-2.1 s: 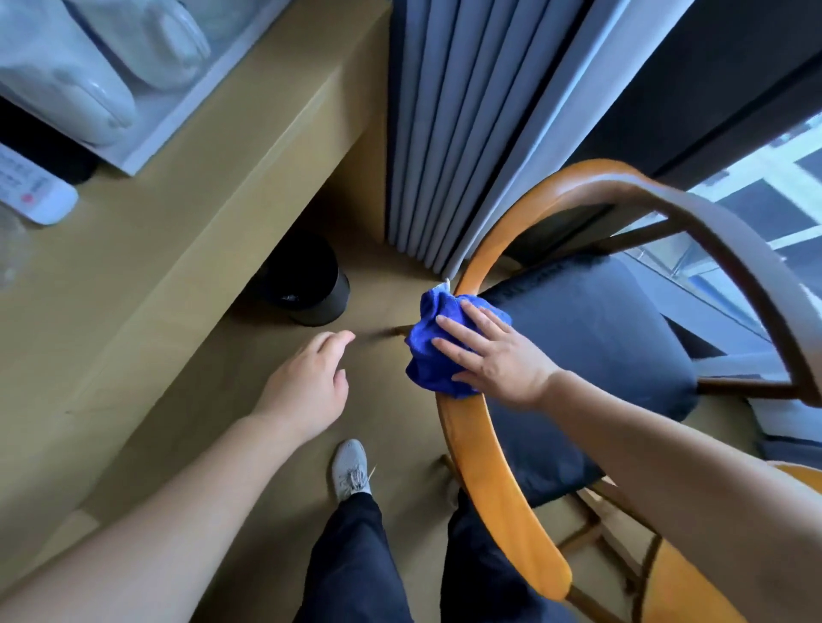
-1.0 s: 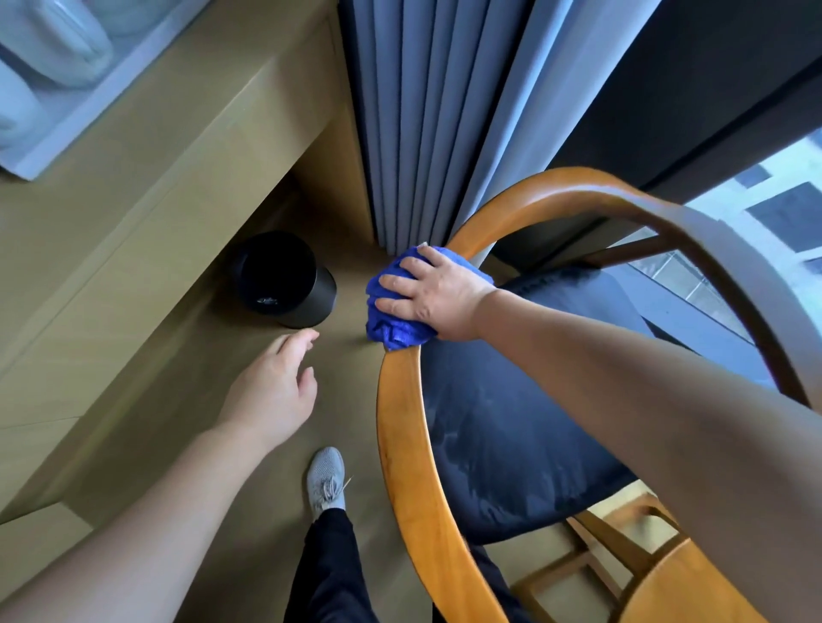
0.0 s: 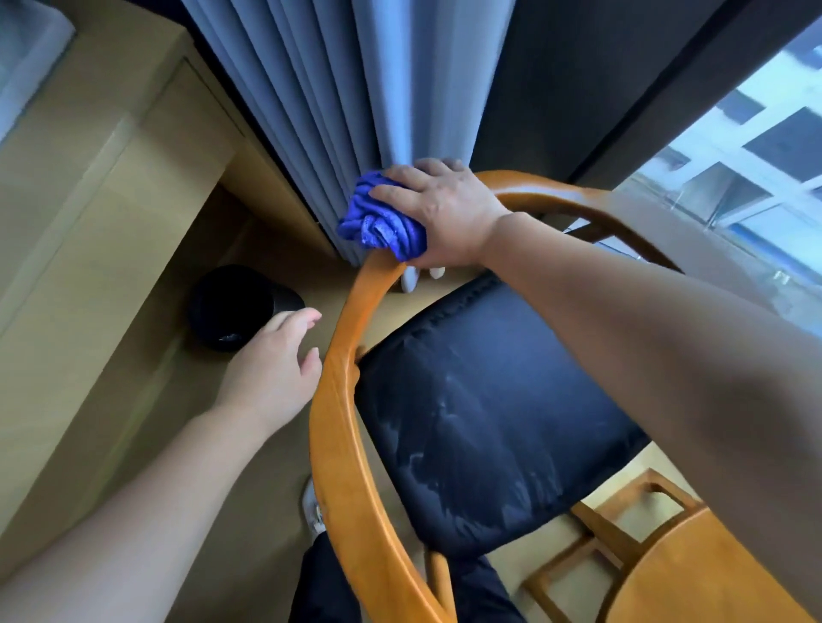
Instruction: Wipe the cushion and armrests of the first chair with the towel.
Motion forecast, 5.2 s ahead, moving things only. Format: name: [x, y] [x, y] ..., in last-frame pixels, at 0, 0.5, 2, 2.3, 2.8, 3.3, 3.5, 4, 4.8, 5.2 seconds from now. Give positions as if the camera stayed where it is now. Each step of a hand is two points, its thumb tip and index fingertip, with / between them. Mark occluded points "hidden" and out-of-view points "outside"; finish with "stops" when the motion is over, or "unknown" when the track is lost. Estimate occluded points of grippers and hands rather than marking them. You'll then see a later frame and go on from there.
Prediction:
blue towel: [385, 216] [474, 172] [725, 262] [763, 301] [810, 378] [731, 352] [600, 295] [500, 222] [480, 226] [383, 318]
left hand: [315, 343]/[317, 305] [349, 321]/[351, 285] [515, 329]/[525, 292] [538, 343]/[550, 306] [535, 372]/[550, 337] [431, 357]/[444, 315] [380, 343]/[387, 285] [354, 358]/[361, 278] [300, 336]/[328, 272] [256, 365]/[286, 300]
right hand: [400, 258]/[377, 186] [478, 223]/[489, 142] [683, 302]/[755, 248] [708, 337]/[792, 286] [748, 414]/outside [699, 378]/[753, 361] [597, 313]/[623, 298] [473, 231]/[531, 209] [448, 231]/[491, 210] [356, 344]/[398, 284]

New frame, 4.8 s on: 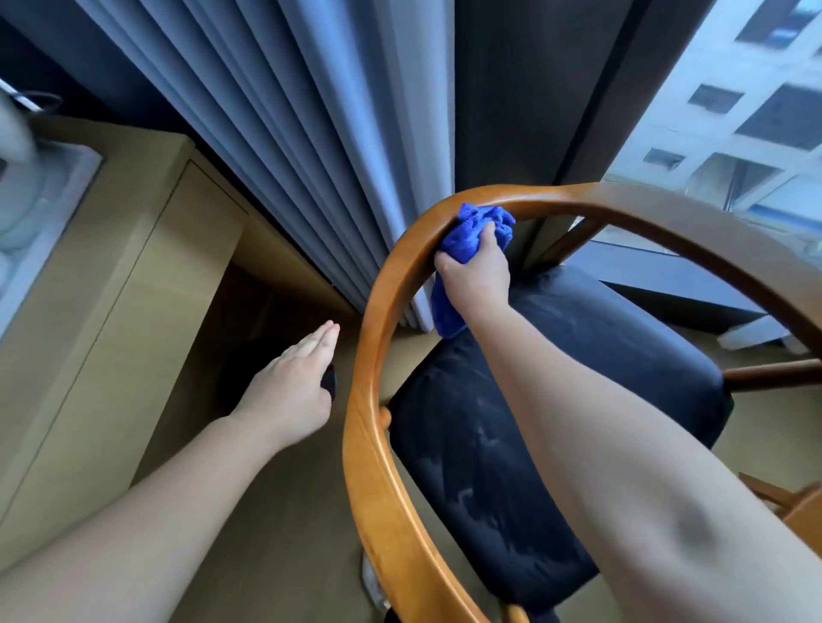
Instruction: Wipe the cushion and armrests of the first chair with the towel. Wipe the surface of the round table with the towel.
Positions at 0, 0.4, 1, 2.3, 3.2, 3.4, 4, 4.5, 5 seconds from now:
blue towel: [470, 241] [396, 347] [420, 546] hidden hidden hidden outside outside outside
left hand: [318, 378]/[334, 312] [279, 413]/[299, 345] [250, 514]/[280, 436] unknown
right hand: [439, 252]/[478, 225] [373, 378]/[405, 313] [401, 591]/[397, 493] unknown

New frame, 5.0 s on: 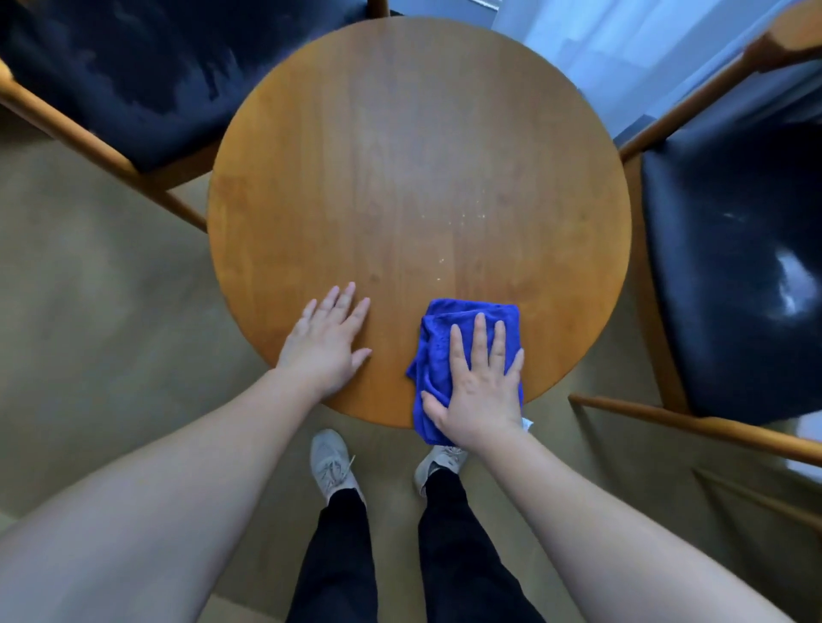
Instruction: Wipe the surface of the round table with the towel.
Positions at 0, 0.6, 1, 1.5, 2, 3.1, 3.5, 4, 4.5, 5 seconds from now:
blue towel: [467, 366] [496, 281] [478, 230] [408, 362] [398, 365] [403, 206] [345, 323] [310, 321] [330, 175] [314, 197]
left hand: [371, 342]/[365, 288] [334, 335]/[331, 290] [331, 336]/[331, 292] [315, 332]/[329, 292] [268, 298]/[274, 260] [254, 298]/[266, 267] [192, 315]/[215, 290] [159, 311]/[185, 284] [148, 295]/[173, 268] [149, 287]/[168, 256]
right hand: [422, 386]/[461, 324] [443, 278]/[489, 228] [428, 239]/[457, 185] [369, 399]/[382, 341] [364, 404]/[364, 347] [367, 217]/[382, 172] [312, 336]/[330, 294] [271, 344]/[289, 302] [293, 181]/[305, 134] [278, 205]/[296, 162]

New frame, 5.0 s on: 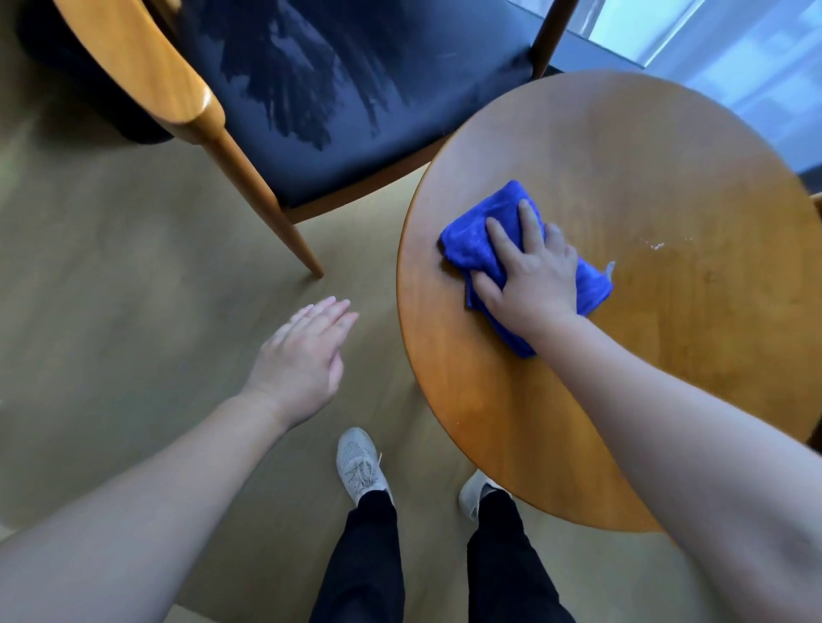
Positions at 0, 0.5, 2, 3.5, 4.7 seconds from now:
blue towel: [516, 263] [481, 395] [561, 161] [807, 271] [642, 112]
left hand: [329, 353]/[347, 318] [332, 351]/[351, 317] [492, 253]/[489, 204] [547, 298]/[530, 206] [544, 296]/[527, 207]
right hand: [478, 270]/[493, 221] [440, 429]/[444, 377] [525, 158]/[547, 112] [784, 238]/outside [607, 108]/[627, 65]

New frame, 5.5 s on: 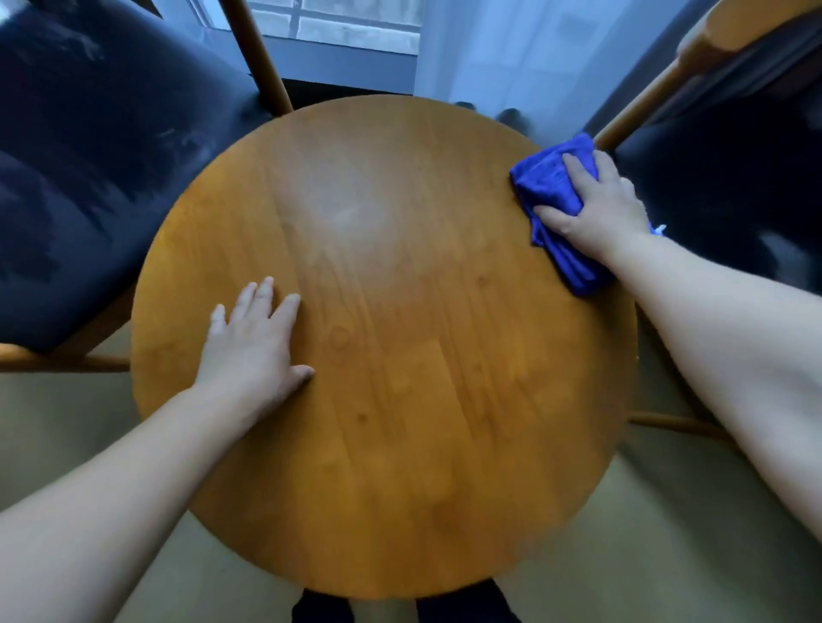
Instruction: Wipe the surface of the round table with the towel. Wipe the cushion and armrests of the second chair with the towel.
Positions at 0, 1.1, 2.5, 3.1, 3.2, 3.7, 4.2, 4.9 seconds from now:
blue towel: [572, 206] outside hidden outside outside outside [766, 137] [699, 188]
left hand: [317, 360]/[292, 283] outside unknown
right hand: [536, 208]/[567, 156] outside unknown

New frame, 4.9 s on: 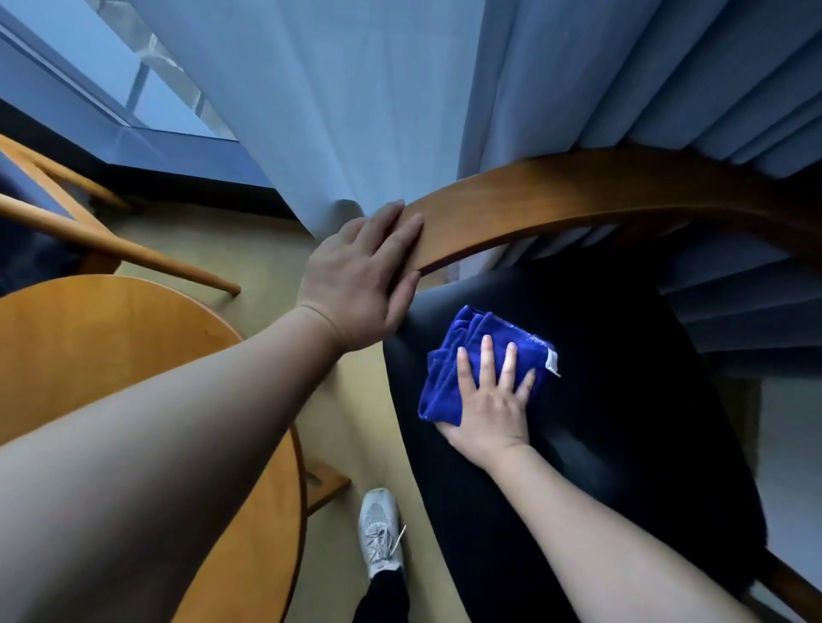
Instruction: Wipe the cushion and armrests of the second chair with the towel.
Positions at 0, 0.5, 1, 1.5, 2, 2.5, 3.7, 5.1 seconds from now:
blue towel: [480, 367] [462, 295] [427, 325] [421, 357] [545, 277] [529, 295] [473, 411] [638, 310]
left hand: [411, 269]/[406, 216] [413, 271]/[406, 218] [414, 270]/[407, 219] [412, 269]/[407, 218] [413, 271]/[408, 218] [412, 271]/[408, 218] [418, 271]/[408, 218] [462, 251]/[470, 194]
right hand: [428, 428]/[465, 357] [425, 325]/[457, 248] [418, 372]/[422, 328] [434, 385]/[415, 343] [521, 293]/[558, 244] [519, 321]/[533, 272] [488, 447]/[480, 393] [633, 337]/[651, 286]

